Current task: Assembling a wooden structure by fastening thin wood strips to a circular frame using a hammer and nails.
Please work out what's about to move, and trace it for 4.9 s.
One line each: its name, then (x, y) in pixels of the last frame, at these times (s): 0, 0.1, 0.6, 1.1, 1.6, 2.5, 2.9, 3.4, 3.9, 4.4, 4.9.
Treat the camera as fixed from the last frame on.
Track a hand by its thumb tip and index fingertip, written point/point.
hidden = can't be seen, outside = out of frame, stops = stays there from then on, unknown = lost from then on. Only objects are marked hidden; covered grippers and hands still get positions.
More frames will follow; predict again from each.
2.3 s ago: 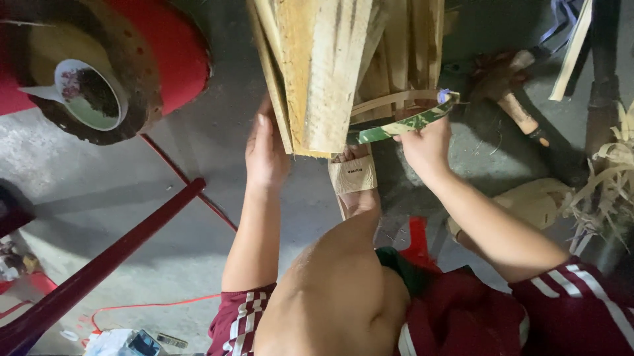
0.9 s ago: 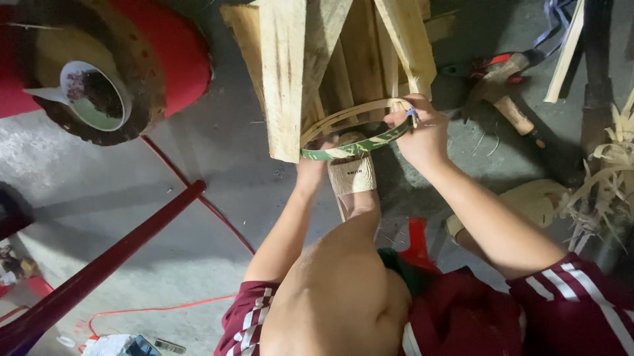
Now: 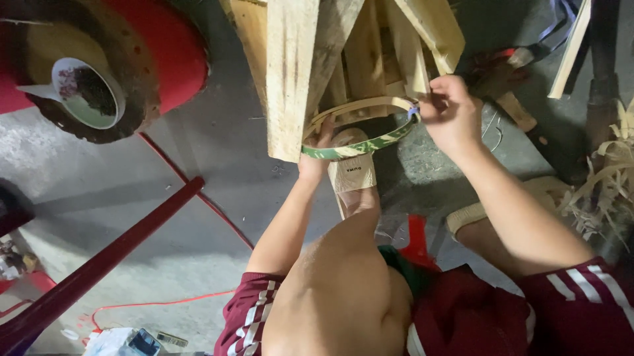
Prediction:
wooden slat structure with green bamboo hoop: (342, 71) (342, 73) (346, 75) (351, 71) (359, 71) (378, 41) stops
left hand: (341, 135)/(328, 109) (343, 136)/(331, 114) (337, 125)/(332, 111) (343, 122)/(327, 109) (350, 132)/(342, 122) (99, 108)/(99, 110) (111, 96)/(113, 95) (104, 95)/(106, 91) (109, 85)/(112, 94) (155, 158)/(146, 141) (312, 241)/(318, 235)
right hand: (423, 103)/(432, 89) (425, 107)/(433, 94) (397, 103)/(398, 100) (399, 96)/(403, 95) (396, 99)/(396, 91) (398, 100)/(403, 97) (404, 98)/(405, 100) (406, 98)/(406, 98) (405, 96)/(409, 100) (392, 100)/(397, 95) (414, 97)/(417, 94)

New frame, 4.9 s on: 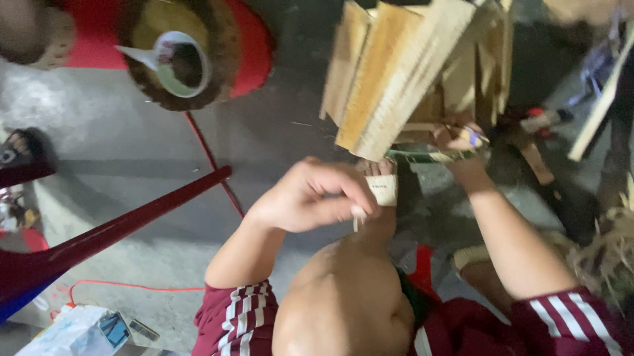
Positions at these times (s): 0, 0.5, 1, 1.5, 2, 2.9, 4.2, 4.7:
wooden slat structure with green bamboo hoop: (421, 77) (413, 81) (410, 86) (408, 86) stops
left hand: (370, 211)/(376, 207) (425, 179)/(424, 181) (414, 167)/(416, 164) (408, 169)/(415, 156) (409, 165)/(414, 156) (413, 120)/(412, 120) (414, 126)/(413, 124) (413, 126)/(412, 125)
right hand: (444, 131)/(446, 129) (436, 128)/(440, 122) (437, 122)/(439, 120) (436, 122)/(440, 120) (434, 124)/(436, 121) (435, 126)/(439, 124) (435, 133)/(441, 124) (532, 163)/(543, 160)

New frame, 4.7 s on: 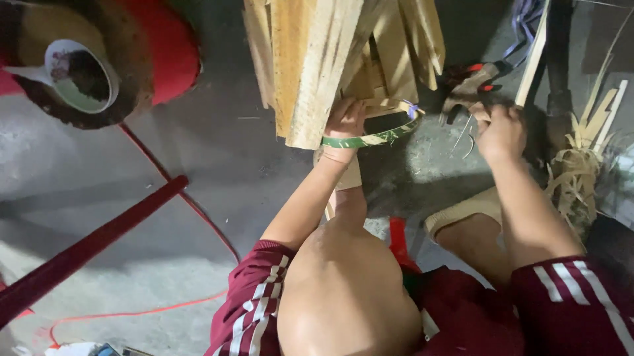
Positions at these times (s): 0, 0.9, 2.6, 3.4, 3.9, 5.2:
wooden slat structure with green bamboo hoop: (345, 65) (366, 58) (368, 67) (360, 68) (367, 66) (366, 71)
wooden-handled claw hammer: (482, 115) (421, 163) (397, 126) (391, 123) (391, 123) (401, 114)
right hand: (482, 121)/(491, 117) (421, 166)/(422, 158) (384, 125)/(400, 135) (380, 128)/(393, 135) (382, 127)/(392, 127) (401, 131)/(412, 138)

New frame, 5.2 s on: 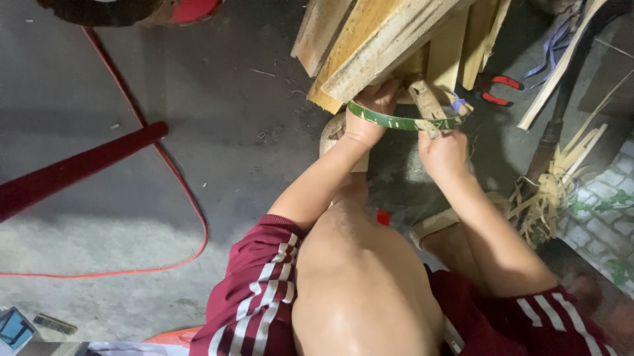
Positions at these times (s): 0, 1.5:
left hand: (401, 86)/(397, 82) (383, 105)/(389, 90)

